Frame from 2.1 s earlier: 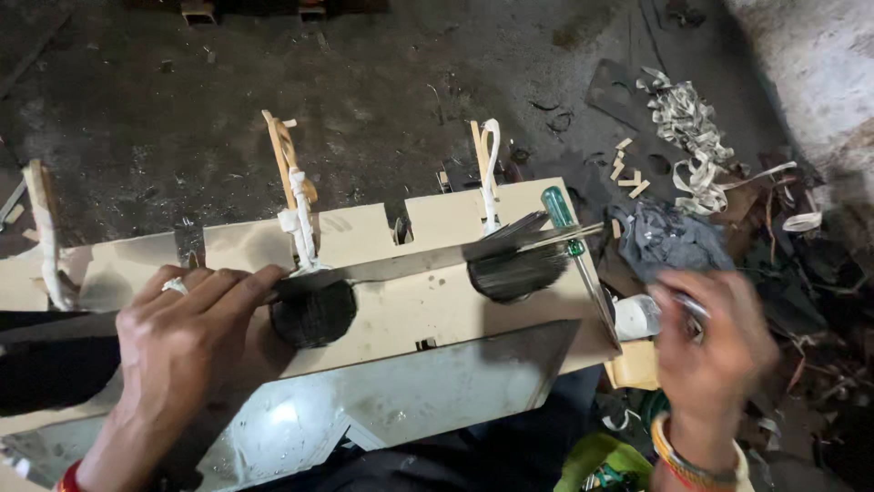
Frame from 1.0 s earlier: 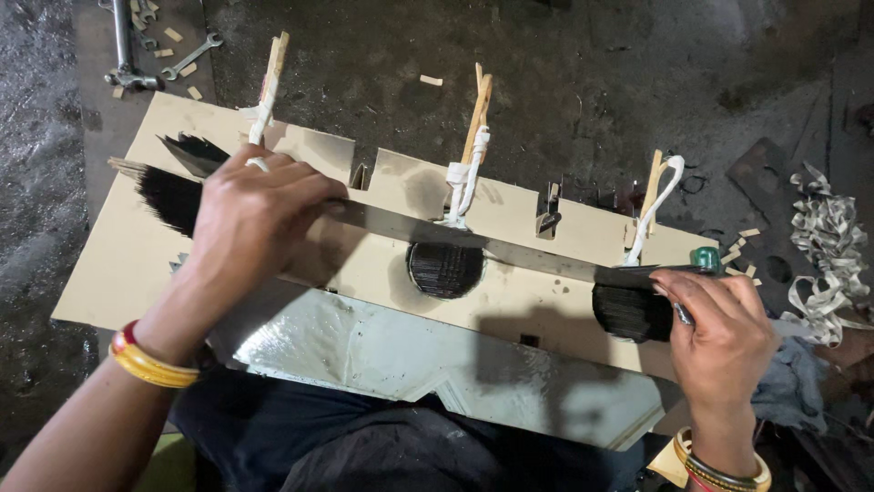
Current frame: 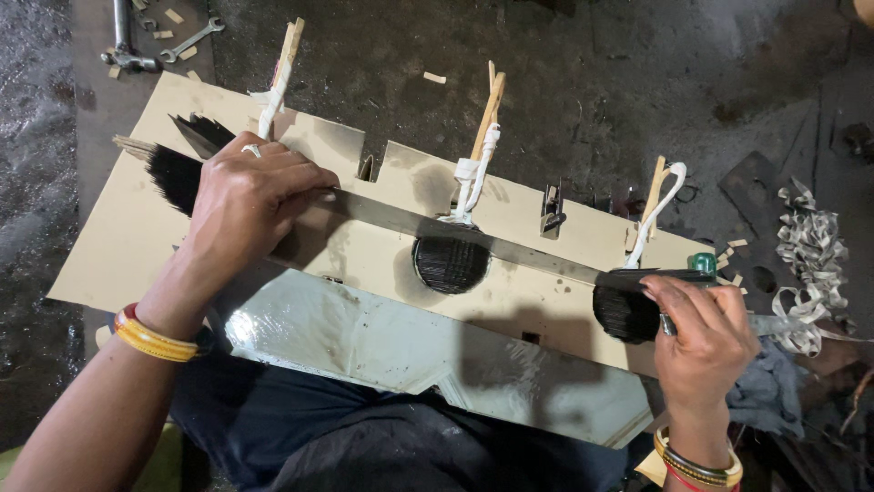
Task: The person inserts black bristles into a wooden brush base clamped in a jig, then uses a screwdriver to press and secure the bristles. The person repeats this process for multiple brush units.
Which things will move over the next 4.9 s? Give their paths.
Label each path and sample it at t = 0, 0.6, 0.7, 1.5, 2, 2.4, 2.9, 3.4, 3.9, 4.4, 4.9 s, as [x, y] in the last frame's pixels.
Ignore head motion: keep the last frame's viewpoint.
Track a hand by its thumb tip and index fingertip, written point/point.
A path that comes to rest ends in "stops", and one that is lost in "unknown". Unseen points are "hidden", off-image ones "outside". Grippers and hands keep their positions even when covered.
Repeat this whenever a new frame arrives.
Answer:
green-handled screwdriver: [702, 265] [702, 265] [702, 265] [702, 265] [702, 265] [702, 265] [702, 265] [702, 265] [694, 334] [814, 257] [495, 228]
narrow pointed metal blade: [668, 324] [657, 324] [656, 324] [642, 401] [743, 404] [703, 381] [703, 399] [692, 399] [680, 405] stops
long gray metal sheet: [451, 232] [452, 232] [451, 233] [462, 248] stops
left hand: [316, 201]/[328, 181] [311, 201]/[327, 182] [310, 202]/[328, 183] [368, 261]/[369, 215] [407, 394]/[412, 312] [411, 409]/[413, 317] [429, 423]/[435, 322] [426, 421]/[437, 321] [422, 424]/[432, 327] [430, 417]/[438, 318] [431, 434]/[440, 310]
right hand: [662, 289]/[652, 283] [664, 300]/[648, 284] [668, 308]/[647, 282] [627, 373]/[647, 353] [830, 369]/[827, 345] [740, 355]/[767, 322] [735, 357]/[760, 323] [705, 363]/[735, 351] [702, 384]/[721, 356] [812, 321]/[828, 290] [560, 224]/[557, 196]

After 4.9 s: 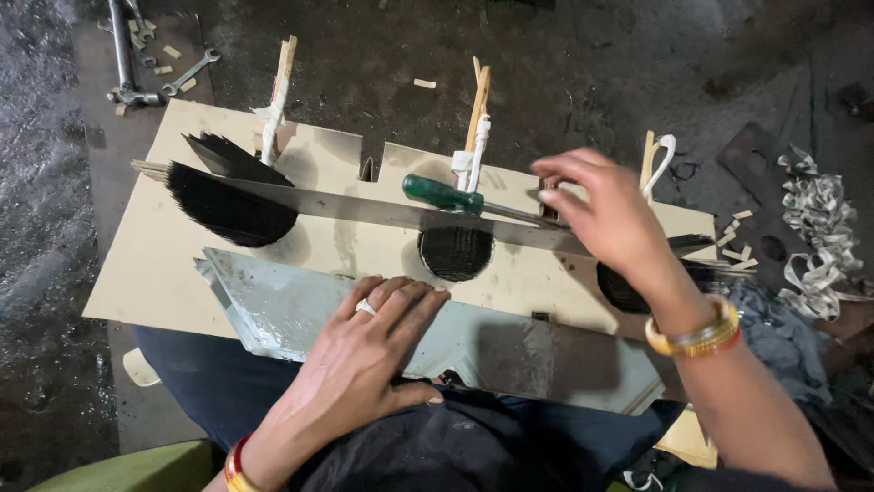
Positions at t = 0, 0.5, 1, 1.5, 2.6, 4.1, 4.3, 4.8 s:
long gray metal sheet: hidden [463, 338] [461, 337] [460, 330] [442, 214] [441, 219] stops
left hand: [439, 401]/[435, 283] [452, 379]/[440, 285] [446, 372]/[442, 291] [409, 324]/[414, 270] [348, 198]/[352, 169] [370, 214]/[384, 182] [390, 217]/[389, 188] [395, 224]/[394, 197]
right hand: [542, 192]/[536, 167] [480, 373]/[491, 308] [478, 370]/[493, 307] [527, 339]/[543, 310] [522, 228]/[528, 211] [532, 229]/[539, 216] [536, 227]/[544, 220] [540, 229]/[550, 226]

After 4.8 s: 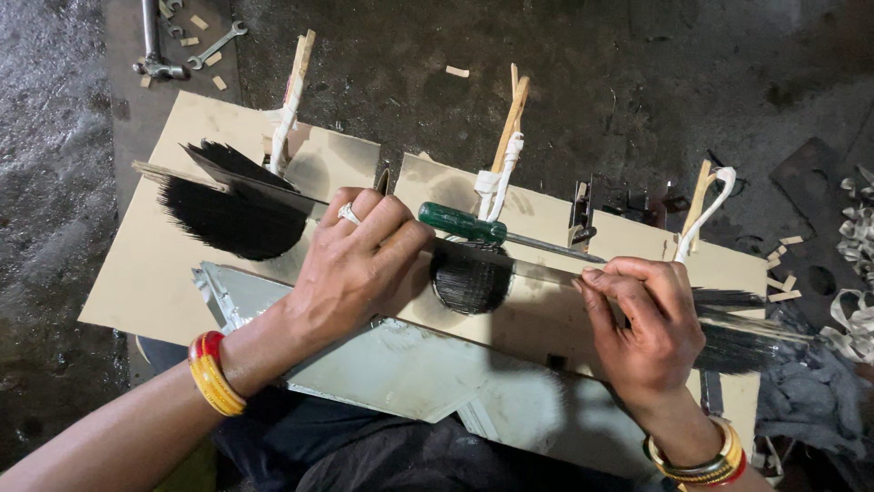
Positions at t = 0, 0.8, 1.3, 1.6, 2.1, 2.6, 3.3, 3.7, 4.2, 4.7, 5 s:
long gray metal sheet: hidden hidden hidden hidden [468, 388] [483, 388] [492, 392] [461, 268] [466, 253] [468, 257] [467, 260]
left hand: [422, 264]/[424, 238] [420, 261]/[424, 242] [417, 262]/[428, 239] [422, 279]/[426, 252] [449, 335]/[458, 269] [453, 423]/[467, 349] [447, 385]/[472, 358] [419, 267]/[430, 244] [417, 253]/[421, 225] [420, 256]/[425, 229] [422, 257]/[424, 232]
right hand: [583, 278]/[596, 279] [583, 279]/[593, 280] [580, 278]/[590, 279] [586, 284]/[584, 281] [557, 344]/[579, 310] [494, 426]/[520, 357] [570, 407]/[592, 376] [580, 314]/[592, 305] [568, 278]/[576, 264] [571, 287]/[571, 268] [572, 285]/[581, 272]

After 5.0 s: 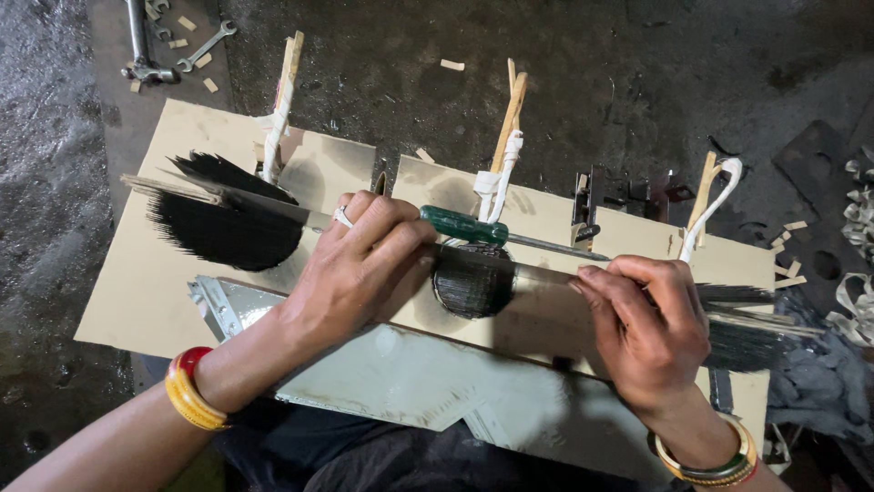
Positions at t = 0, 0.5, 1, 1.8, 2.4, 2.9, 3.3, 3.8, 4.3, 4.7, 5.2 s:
long gray metal sheet: hidden hidden hidden hidden hidden [464, 391] [477, 396] [491, 399] [483, 339] [459, 257] [470, 254]
left hand: [426, 259]/[428, 235] [426, 265]/[436, 247] [427, 273]/[442, 242] [434, 284]/[441, 258] [435, 277]/[445, 258] [452, 311]/[465, 260] [454, 438]/[456, 343] [461, 446]/[465, 352] [440, 302]/[457, 295] [417, 256]/[412, 233] [414, 250]/[409, 230]
right hand: [580, 283]/[589, 270] [586, 284]/[596, 281] [586, 283]/[597, 280] [588, 287]/[595, 279] [596, 283]/[594, 280] [584, 309]/[591, 292] [502, 429]/[524, 354] [519, 438]/[548, 370] [582, 374]/[586, 355] [577, 280]/[583, 263] [563, 273]/[576, 269]

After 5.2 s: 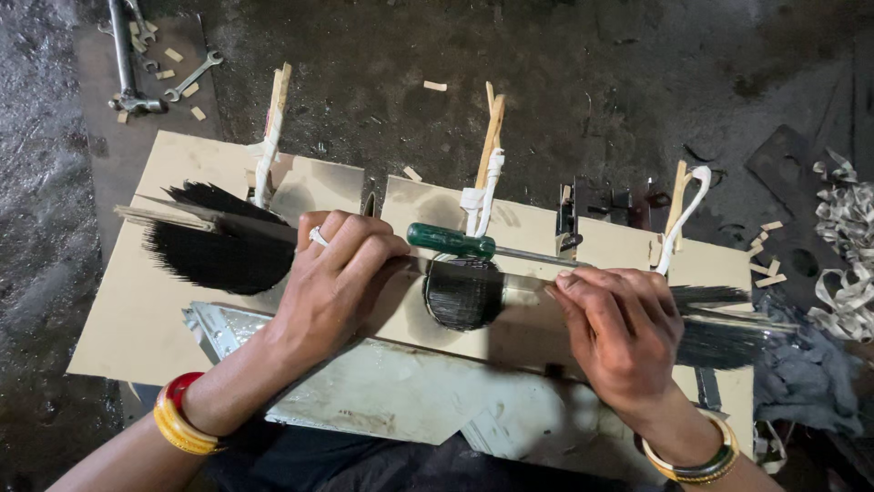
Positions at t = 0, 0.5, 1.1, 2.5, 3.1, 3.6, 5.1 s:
long gray metal sheet: hidden hidden hidden hidden [472, 403] [480, 405] [452, 273]
left hand: [409, 271]/[404, 252] [406, 274]/[406, 255] [415, 287]/[411, 265] [413, 293]/[424, 273] [457, 460]/[459, 350] [459, 456]/[454, 361] [377, 277]/[392, 245]
right hand: [555, 288]/[568, 284] [558, 297]/[564, 286] [569, 296]/[566, 284] [573, 298]/[569, 293] [506, 426]/[517, 367] [501, 437]/[510, 365] [528, 289]/[528, 276]

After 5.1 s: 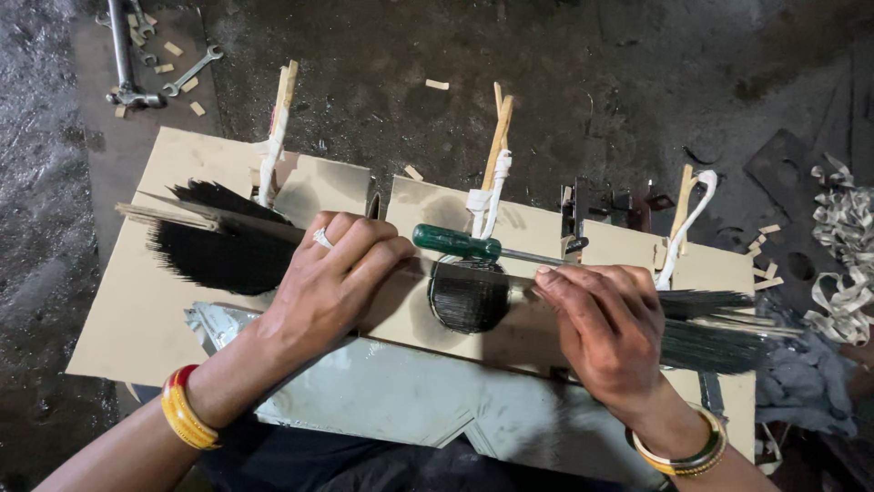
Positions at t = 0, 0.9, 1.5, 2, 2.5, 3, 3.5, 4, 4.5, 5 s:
left hand: [391, 277]/[407, 244] [391, 278]/[407, 249] [415, 290]/[415, 261] [412, 288]/[422, 261] [418, 286]/[424, 264] [376, 282]/[378, 240] [262, 249]/[274, 228] [259, 246]/[272, 232] [246, 270]/[250, 247] [190, 375]/[164, 360]
right hand: [543, 291]/[544, 278] [550, 293]/[543, 280] [561, 295]/[546, 279] [554, 294]/[546, 282] [554, 290]/[548, 281] [585, 307]/[566, 285] [626, 311]/[613, 299] [621, 306]/[616, 306] [712, 342]/[718, 325] [702, 390]/[725, 383]

